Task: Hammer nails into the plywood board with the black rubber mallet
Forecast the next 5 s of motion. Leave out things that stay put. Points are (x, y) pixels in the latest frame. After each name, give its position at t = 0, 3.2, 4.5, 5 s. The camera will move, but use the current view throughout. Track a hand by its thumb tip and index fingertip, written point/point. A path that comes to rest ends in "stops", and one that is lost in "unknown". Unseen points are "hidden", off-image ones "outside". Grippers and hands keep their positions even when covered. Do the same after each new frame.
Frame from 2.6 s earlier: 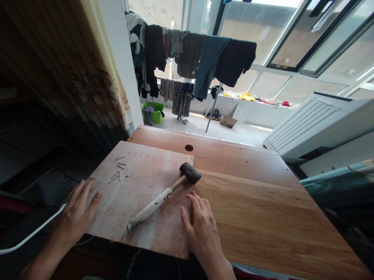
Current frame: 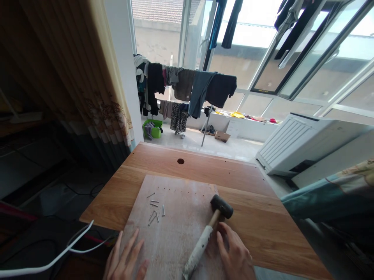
plywood board: (176, 229) (188, 190) stops
black rubber mallet: (209, 229) hidden (225, 203) (225, 202)
silver nail: (151, 195) hidden hidden (201, 178)
left hand: (140, 261)/(143, 240) (155, 190)/(159, 191) (162, 177)/(167, 178) (198, 179)/(202, 180)

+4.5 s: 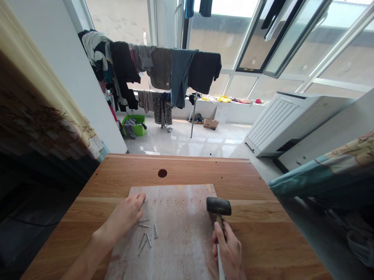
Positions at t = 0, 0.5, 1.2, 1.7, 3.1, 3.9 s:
black rubber mallet: (220, 232) (220, 232) (221, 233) (226, 230) (215, 228) (212, 225)
silver nail: hidden (187, 199) (200, 199) stops
left hand: (136, 207)/(143, 206) (184, 201)/(189, 202) (197, 199)/(201, 200) stops
right hand: (216, 222)/(214, 235) (218, 221)/(214, 234) (215, 224)/(214, 229) (220, 219)/(220, 224) (209, 218)/(209, 219) (206, 216)/(206, 215)

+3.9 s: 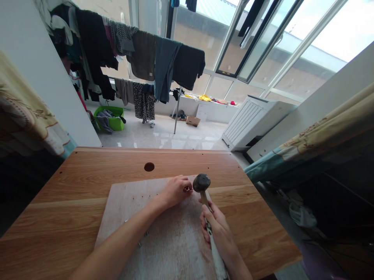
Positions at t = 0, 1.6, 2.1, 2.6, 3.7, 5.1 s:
silver nail: (147, 230) (147, 230) (147, 230) hidden (183, 188) (182, 190)
left hand: (189, 191)/(191, 193) (192, 196)/(190, 190) (147, 219)/(155, 215) (146, 228)/(150, 231) (179, 192)/(184, 192) (181, 192)/(182, 193)
right hand: (202, 204)/(199, 203) (206, 213)/(203, 207) unknown

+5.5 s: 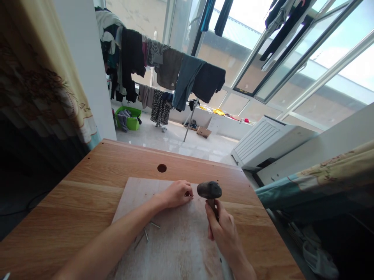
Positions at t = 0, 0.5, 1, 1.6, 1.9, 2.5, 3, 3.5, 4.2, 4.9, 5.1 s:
black rubber mallet: (215, 219) (210, 221) (222, 238) (222, 237) (222, 236) (222, 237) (209, 222) (202, 216) (204, 226) (204, 235) (204, 236)
silver nail: (155, 225) (155, 225) (171, 209) (186, 193) (185, 190) (184, 194) stops
silver nail: hidden hidden hidden (143, 216) (143, 216) (143, 216) (143, 216) (143, 216) (143, 216) (162, 204) (166, 201)
left hand: (191, 198)/(192, 200) (191, 198)/(192, 201) (164, 220)/(169, 215) (183, 198)/(186, 196) (185, 192)/(187, 193) (181, 197)/(186, 199) (182, 197)/(189, 191) (181, 197)/(190, 190) (182, 198)/(189, 189) (139, 208)/(145, 207) (138, 209)/(145, 210)
right hand: (206, 205)/(203, 206) (204, 208)/(200, 208) (217, 228)/(213, 227) (218, 228)/(213, 227) (217, 228)/(213, 227) (217, 228)/(212, 227) (203, 214)/(198, 213) (194, 207)/(191, 205) (198, 220)/(194, 219) (196, 232)/(193, 230) (198, 232)/(194, 229)

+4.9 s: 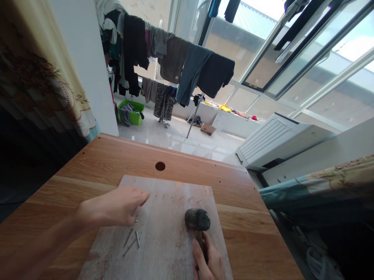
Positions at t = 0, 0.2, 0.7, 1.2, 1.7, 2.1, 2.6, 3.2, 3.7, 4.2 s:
black rubber mallet: (201, 243) (201, 243) (202, 244) (201, 243) (201, 243) (201, 243) (201, 243) (190, 223) (186, 224) (187, 231)
silver nail: (155, 207) (161, 204) (174, 196) (175, 194) (169, 191) (168, 190) (172, 194) stops
left hand: (129, 211)/(136, 210) (129, 212)/(136, 213) (164, 196)/(170, 198) (172, 196)/(175, 198) (176, 197)/(176, 199) (176, 196)/(176, 198) (172, 196)/(174, 199) (170, 197)/(172, 199) (170, 197)/(175, 194) (172, 198)/(176, 193)
right hand: (192, 240)/(189, 235) (194, 240)/(190, 234) (196, 238)/(191, 232) (196, 238)/(192, 232) (193, 239)/(190, 233) (195, 239)/(191, 234) (194, 239)/(191, 234) (187, 212)/(180, 214) (181, 211)/(176, 213) (184, 223)/(178, 219)

